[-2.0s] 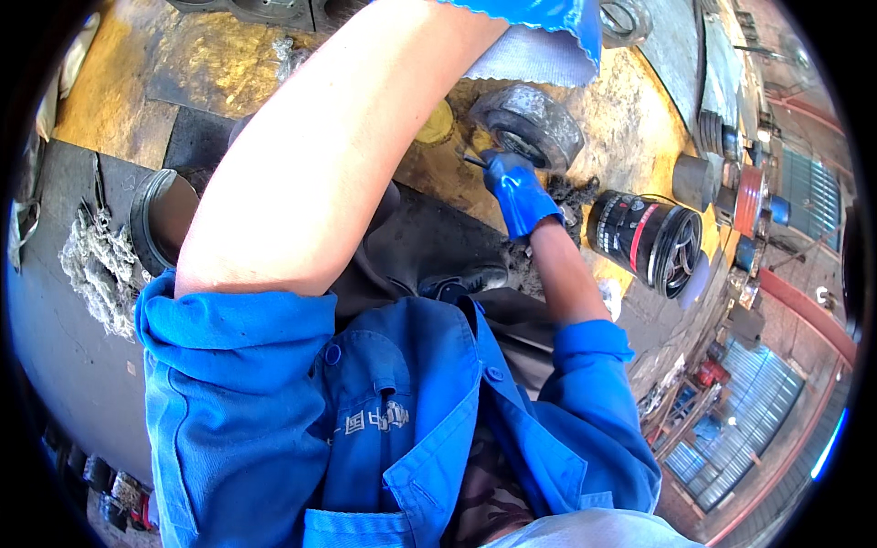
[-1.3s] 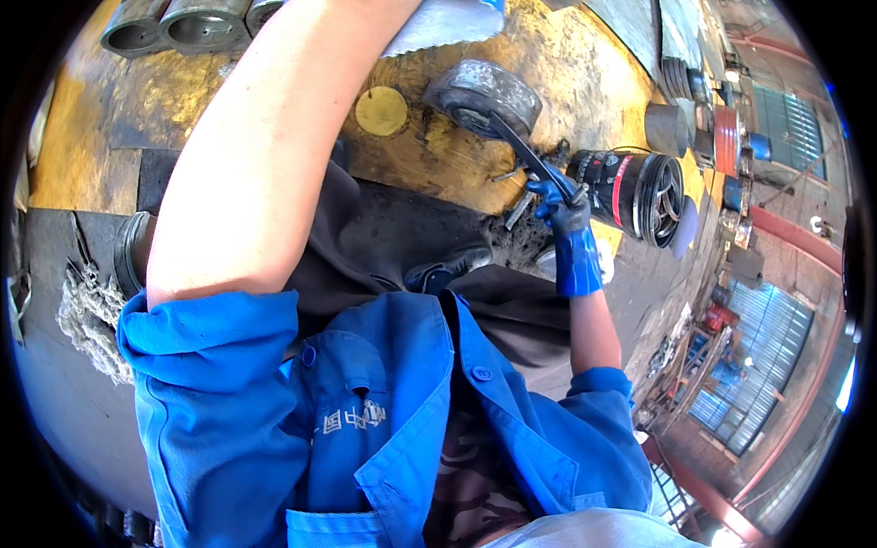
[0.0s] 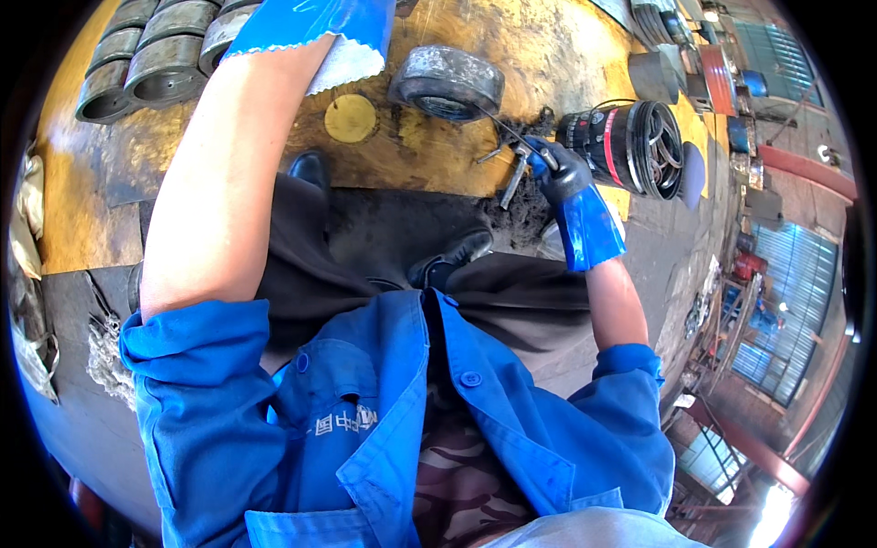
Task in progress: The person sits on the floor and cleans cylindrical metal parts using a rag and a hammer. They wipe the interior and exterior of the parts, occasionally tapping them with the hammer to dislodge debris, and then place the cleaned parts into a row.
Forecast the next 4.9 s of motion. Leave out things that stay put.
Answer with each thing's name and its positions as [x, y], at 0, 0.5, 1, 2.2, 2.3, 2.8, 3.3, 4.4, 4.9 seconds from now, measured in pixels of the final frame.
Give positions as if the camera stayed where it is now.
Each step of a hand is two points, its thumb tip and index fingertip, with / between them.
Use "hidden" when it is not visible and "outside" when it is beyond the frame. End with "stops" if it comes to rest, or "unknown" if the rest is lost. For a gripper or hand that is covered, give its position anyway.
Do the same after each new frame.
flat metal scraper with short steel rod: [528, 145] [526, 146] [517, 139] [506, 135] [505, 130] [497, 133] [481, 131] [506, 144] [506, 152]
right hand: [536, 157]/[530, 139] [545, 158]/[535, 154] [539, 154]/[528, 152] [519, 155]/[516, 149] [521, 154]/[518, 147] [517, 151]/[508, 144] [499, 148]/[492, 142] [523, 179]/[521, 155] [520, 172]/[518, 153]

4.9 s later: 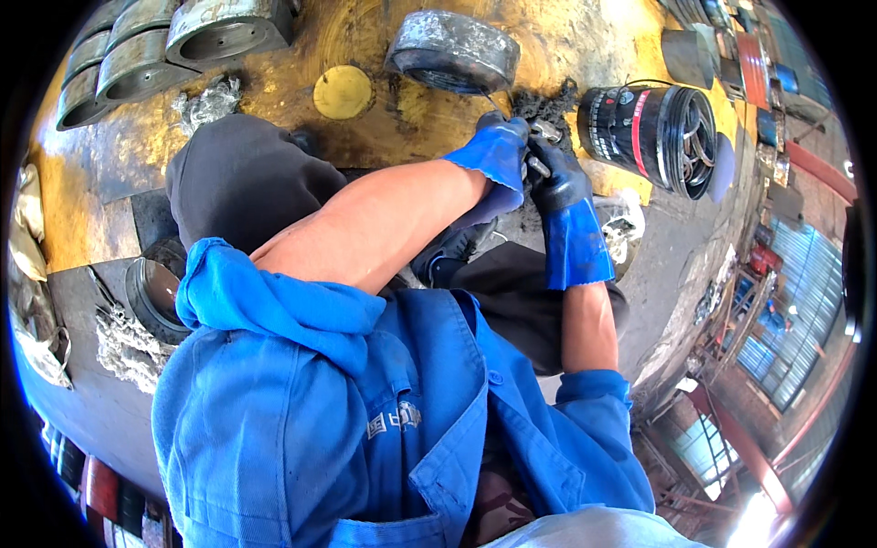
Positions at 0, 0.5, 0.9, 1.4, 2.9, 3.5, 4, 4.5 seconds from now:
flat metal scraper with short steel rod: [518, 134] [516, 133] [500, 142] [467, 124] [553, 250] [501, 235] [518, 232] [595, 273]
left hand: [525, 125]/[526, 134] [517, 124]/[512, 130] [506, 119]/[507, 121] [469, 114]/[469, 121] [391, 113]/[386, 103] outside outside outside
right hand: [532, 159]/[532, 137] [528, 159]/[526, 138] [501, 151]/[503, 139] [484, 136]/[475, 126] [551, 267]/[553, 257] [494, 270]/[503, 250] [512, 253]/[508, 247] [588, 296]/[582, 288]

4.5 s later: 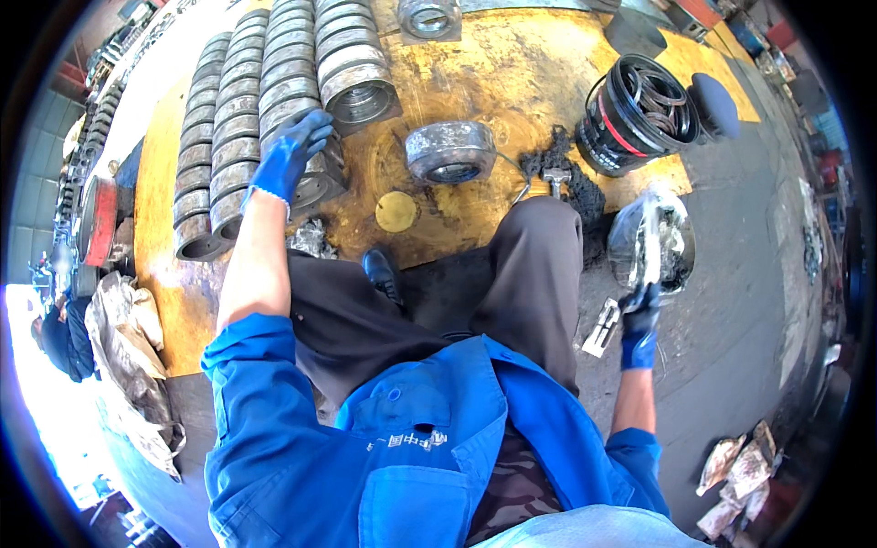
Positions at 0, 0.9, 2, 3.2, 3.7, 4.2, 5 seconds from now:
cylindrical metal bearing housing: [449, 152] [449, 152] [443, 171] [362, 196] [362, 183] stops
flat metal scraper with short steel rod: [650, 263] [510, 125] [458, 128] [392, 147] [427, 111] [416, 194] [406, 208]
left hand: [313, 118]/[320, 111] [394, 136]/[391, 137] [398, 168]/[411, 178] [306, 212]/[309, 209] [278, 179]/[278, 178] [188, 178]/[191, 176] [189, 177]/[189, 177]
right hand: [655, 288]/[646, 284] [515, 133]/[502, 135] [470, 130]/[459, 134] [392, 145]/[388, 150] [442, 117]/[434, 115] [414, 210]/[415, 202] [384, 238]/[392, 221]

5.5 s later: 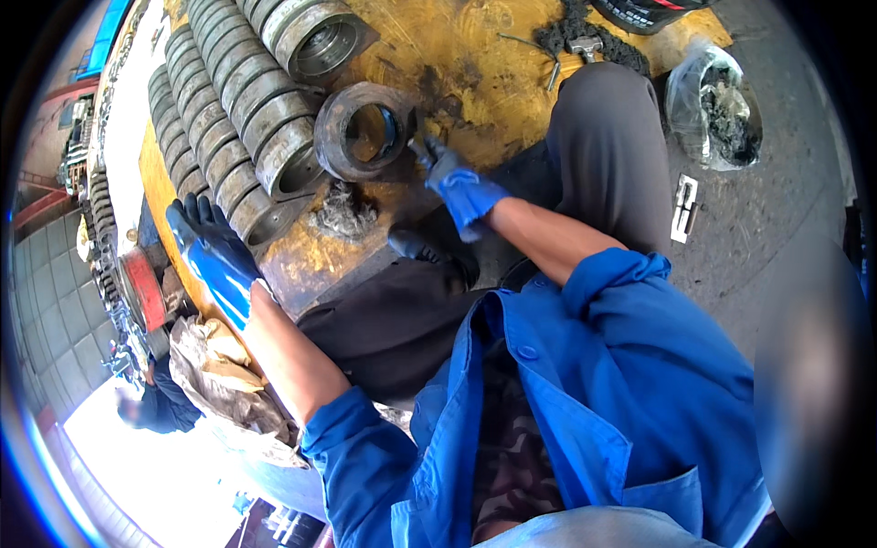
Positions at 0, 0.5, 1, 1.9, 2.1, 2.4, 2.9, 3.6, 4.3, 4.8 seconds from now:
flat metal scraper with short steel rod: [418, 140] [402, 148] [396, 140] [377, 125] [372, 121] [389, 109] [389, 133] [381, 166] [384, 195] [397, 189]
right hand: [427, 168]/[419, 148] [406, 171]/[402, 157] [399, 166]/[395, 145] [382, 149]/[378, 122] [374, 148]/[375, 125] [370, 150]/[376, 137] [381, 161]/[389, 133] [370, 198]/[383, 177] [386, 209]/[388, 196] [404, 212]/[401, 186]

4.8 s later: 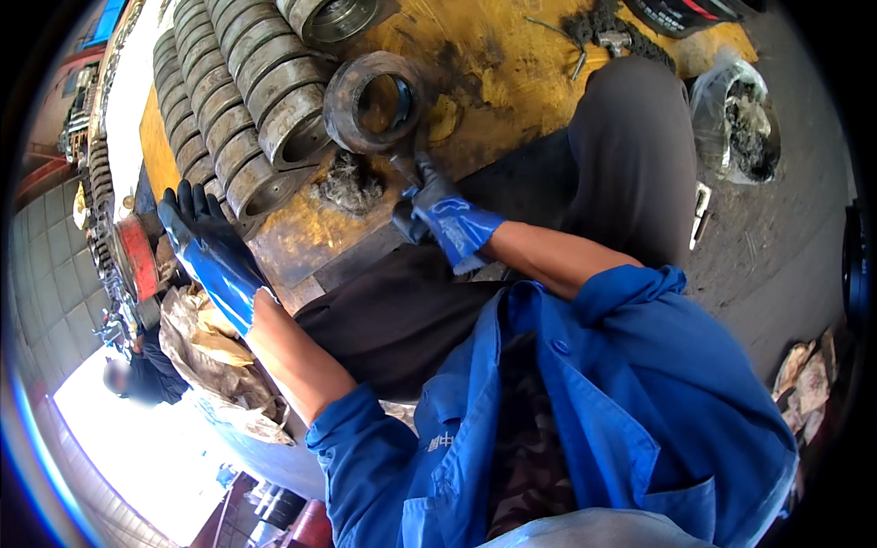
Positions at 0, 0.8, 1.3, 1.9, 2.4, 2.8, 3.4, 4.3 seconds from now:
flat metal scraper with short steel rod: [412, 159] [436, 125] [443, 103] [387, 129] [410, 145] [431, 141] [419, 147] [443, 172]
left hand: [161, 206]/[171, 191] [160, 198]/[172, 182] [169, 178]/[178, 166] unknown
right hand: [418, 184]/[417, 156] [434, 155]/[429, 123] [440, 127]/[436, 121] [400, 130]/[392, 127] [395, 125]/[397, 127] [425, 117]/[424, 122] [416, 130]/[416, 132] [454, 189]/[451, 179]

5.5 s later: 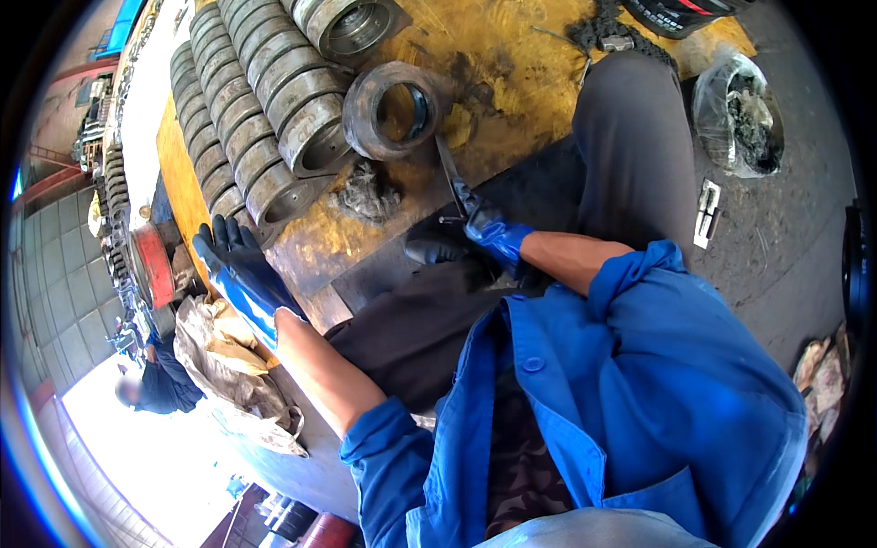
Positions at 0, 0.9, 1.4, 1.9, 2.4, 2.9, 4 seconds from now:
flat metal scraper with short steel rod: [454, 178] [453, 154] [455, 145] [447, 134] [429, 119] [446, 91] [475, 108]
left hand: [194, 244]/[207, 229] [198, 232]/[210, 219] [199, 215]/[211, 203] [198, 228]/[209, 215] [200, 214]/[211, 199] [202, 220]/[212, 207] [216, 184]/[225, 177]
right hand: [469, 216]/[456, 186] [462, 176]/[455, 150] [476, 175]/[455, 145] [468, 174]/[443, 137] [447, 142]/[430, 112] [432, 114]/[427, 104] [469, 116]/[459, 114]

